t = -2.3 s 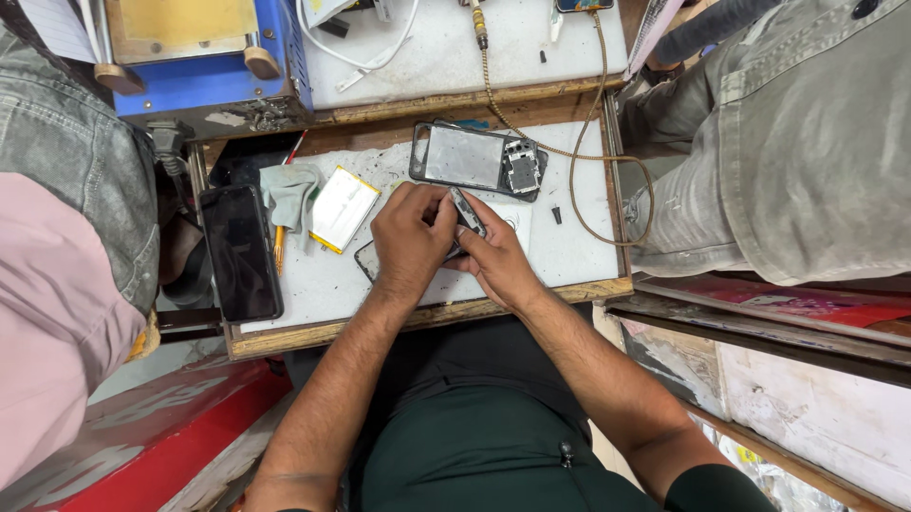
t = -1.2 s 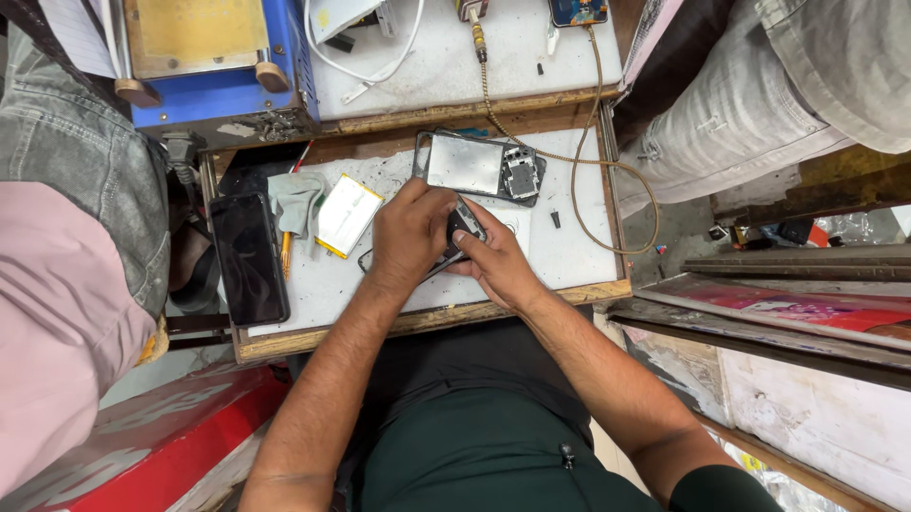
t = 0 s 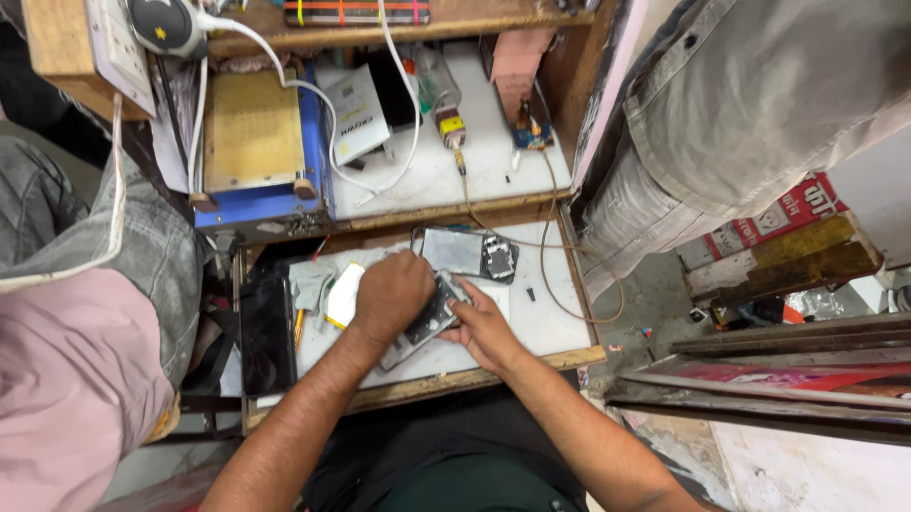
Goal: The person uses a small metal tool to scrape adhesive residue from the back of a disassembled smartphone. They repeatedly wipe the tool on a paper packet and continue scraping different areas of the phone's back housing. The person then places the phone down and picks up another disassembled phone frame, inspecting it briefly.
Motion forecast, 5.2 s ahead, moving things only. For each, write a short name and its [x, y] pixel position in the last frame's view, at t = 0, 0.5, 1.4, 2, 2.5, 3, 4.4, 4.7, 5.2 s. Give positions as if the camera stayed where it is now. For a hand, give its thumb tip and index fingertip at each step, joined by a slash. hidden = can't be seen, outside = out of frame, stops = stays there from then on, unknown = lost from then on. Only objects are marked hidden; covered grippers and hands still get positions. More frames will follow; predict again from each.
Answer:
small silver phone housing with black patch: [427, 320] [436, 333] [452, 336] [464, 333] [447, 337] [477, 311] [485, 253] stops
grey-green cloth: [310, 282] [310, 282] [319, 283] hidden hidden hidden hidden hidden [379, 328]
white Ticon paper packet: [488, 300] [488, 300] [488, 300] [488, 300] [488, 300] [488, 300] [454, 307] [459, 321] [497, 161]
left hand: [424, 275]/[420, 278] [313, 273]/[309, 269] [319, 287]/[311, 278] [452, 313]/[453, 300] [412, 328]/[409, 329] [363, 338]/[372, 314] [413, 321]/[408, 311] [408, 327]/[402, 313] [384, 345]/[386, 327]
right hand: [444, 295]/[436, 266] [480, 307]/[464, 271] [487, 321]/[479, 293] [473, 322]/[467, 294] [474, 319]/[465, 295] [516, 307]/[513, 274] [524, 331]/[499, 309] [520, 324]/[499, 310] [518, 205]/[518, 193]

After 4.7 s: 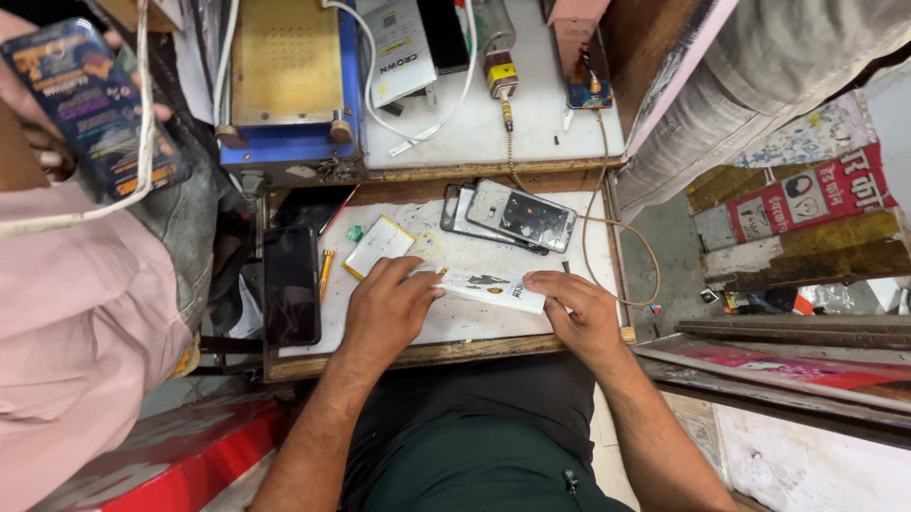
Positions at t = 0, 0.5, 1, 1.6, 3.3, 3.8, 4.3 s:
grey-green cloth: hidden [401, 285] [436, 117] [453, 81] stops
white Ticon paper packet: [491, 289] [547, 118] [543, 108] stops
left hand: [436, 289]/[432, 275] [407, 303]/[411, 285] [446, 241]/[451, 194] [449, 292]/[451, 276] [443, 284]/[443, 271] [442, 284]/[443, 271] [261, 118]/[199, 44]
right hand: [552, 297]/[533, 281] [564, 169]/[566, 157] [574, 131]/[579, 96] [752, 59]/outside unknown

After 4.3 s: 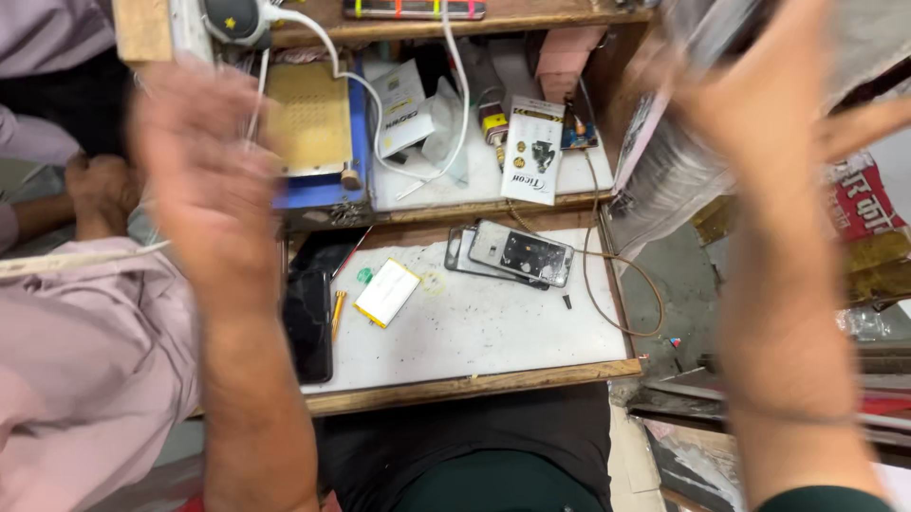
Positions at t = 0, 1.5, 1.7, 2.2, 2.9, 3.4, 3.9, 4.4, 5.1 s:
large black-edged phone frame with orange ribbon: hidden [425, 284] [428, 253] [304, 102] [297, 115] [294, 131] stops
yellow Meetoo packet: hidden hidden hidden outside [523, 303] [537, 307] [526, 308] [538, 245] [542, 118]
left hand: [279, 172]/[232, 116] [445, 339]/[446, 244] [445, 293]/[424, 214] [343, 115]/[300, 102] [344, 157]/[315, 124] [511, 353]/[521, 295] [504, 359]/[494, 301] [466, 344]/[449, 303] [447, 338]/[444, 318]
right hand: [621, 96]/outside [497, 292]/[470, 285] [482, 312]/[458, 297] [482, 370]/[472, 361] [518, 353]/[506, 341] [571, 341]/[556, 333] [560, 341]/[599, 290] [527, 274]/[541, 200] [559, 135]/[524, 104]

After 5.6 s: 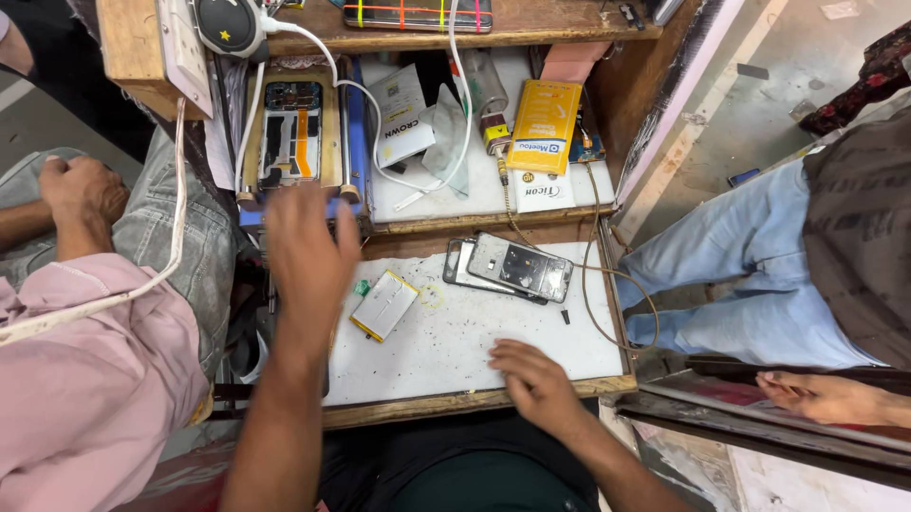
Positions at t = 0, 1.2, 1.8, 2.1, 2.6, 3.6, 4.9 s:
large black-edged phone frame with orange ribbon: [290, 135] [297, 114] stops
small metal scraping tool: hidden hidden [508, 398] [518, 384] [516, 380] [512, 372] [516, 370]
left hand: [345, 214]/[329, 195] [335, 143]/[311, 127] [333, 132]/[308, 120] [330, 133]/[307, 121] stops
right hand: [508, 370]/[491, 361] [483, 405]/[474, 395] [490, 397]/[479, 389] [498, 384]/[486, 373] [490, 371]/[480, 359] [492, 368]/[483, 360] [496, 363]/[486, 353]

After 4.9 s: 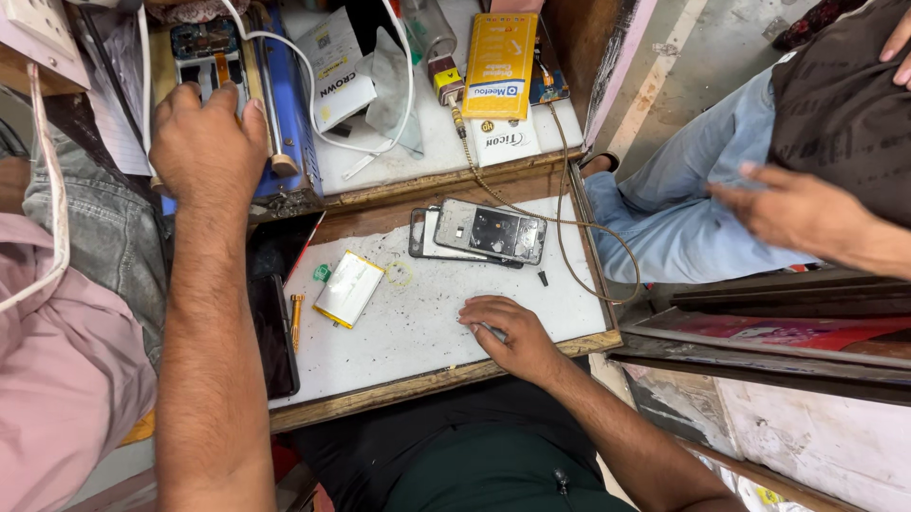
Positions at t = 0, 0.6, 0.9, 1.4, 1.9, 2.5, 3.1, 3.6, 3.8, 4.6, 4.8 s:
small metal scraping tool: [497, 333] [499, 329] [496, 325] [497, 324] [497, 324] [501, 321] [509, 319] [508, 311] stops
left hand: [258, 104]/[229, 86] [263, 101]/[233, 83] [263, 102]/[233, 84] [263, 104]/[233, 89] [263, 102]/[226, 89] [248, 112]/[215, 82] [554, 511]/[570, 478] [424, 346]/[428, 352] [427, 343]/[423, 352] [259, 64]/[213, 12] [262, 59]/[224, 19]
right hand: [475, 329]/[464, 320] [478, 325]/[468, 318] [476, 323]/[467, 317] [478, 324]/[467, 317] [477, 323]/[466, 316] [479, 320]/[469, 313] [487, 319]/[476, 312] [487, 312]/[476, 306] stops

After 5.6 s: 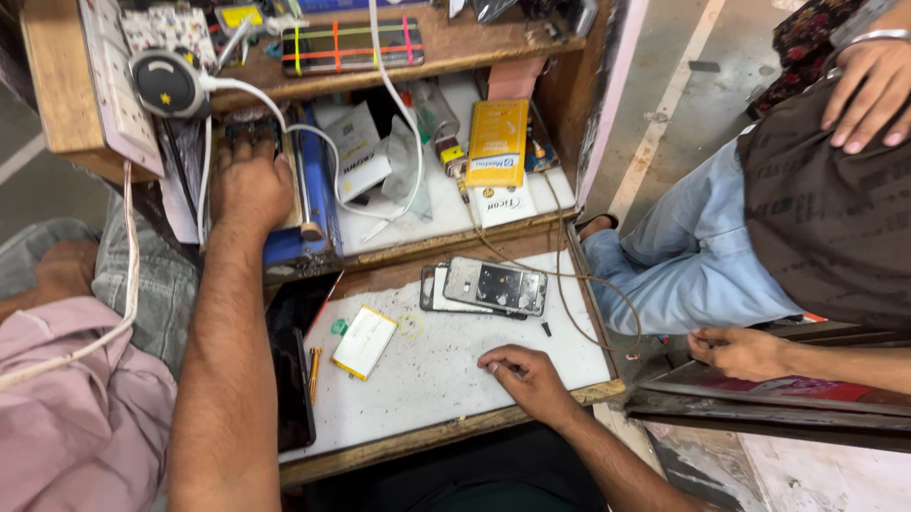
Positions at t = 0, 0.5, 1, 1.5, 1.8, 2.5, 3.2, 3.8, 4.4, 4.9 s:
large black-edged phone frame with orange ribbon: [251, 154] [252, 156] [251, 154] [252, 153] [252, 153] [418, 336] [427, 344] [418, 341] stops
small metal scraping tool: [512, 368] [513, 371] [515, 373] [513, 373] [511, 370] [487, 380] [478, 381] [479, 377] stops
left hand: [287, 151]/[270, 125] [282, 153]/[265, 129] [283, 154]/[261, 128] [284, 156]/[263, 131] [283, 158]/[265, 139] [375, 330]/[412, 296] [416, 363]/[410, 315] [409, 365]/[400, 317] [387, 361]/[392, 313] [396, 368]/[398, 318]
right hand: [491, 368]/[482, 363] [492, 371]/[482, 364] [495, 373]/[485, 367] [494, 372]/[483, 367] [492, 371]/[482, 365] [474, 384]/[464, 365] [465, 381]/[465, 372] [460, 370]/[464, 369] [465, 373]/[457, 364] [469, 372]/[462, 369]

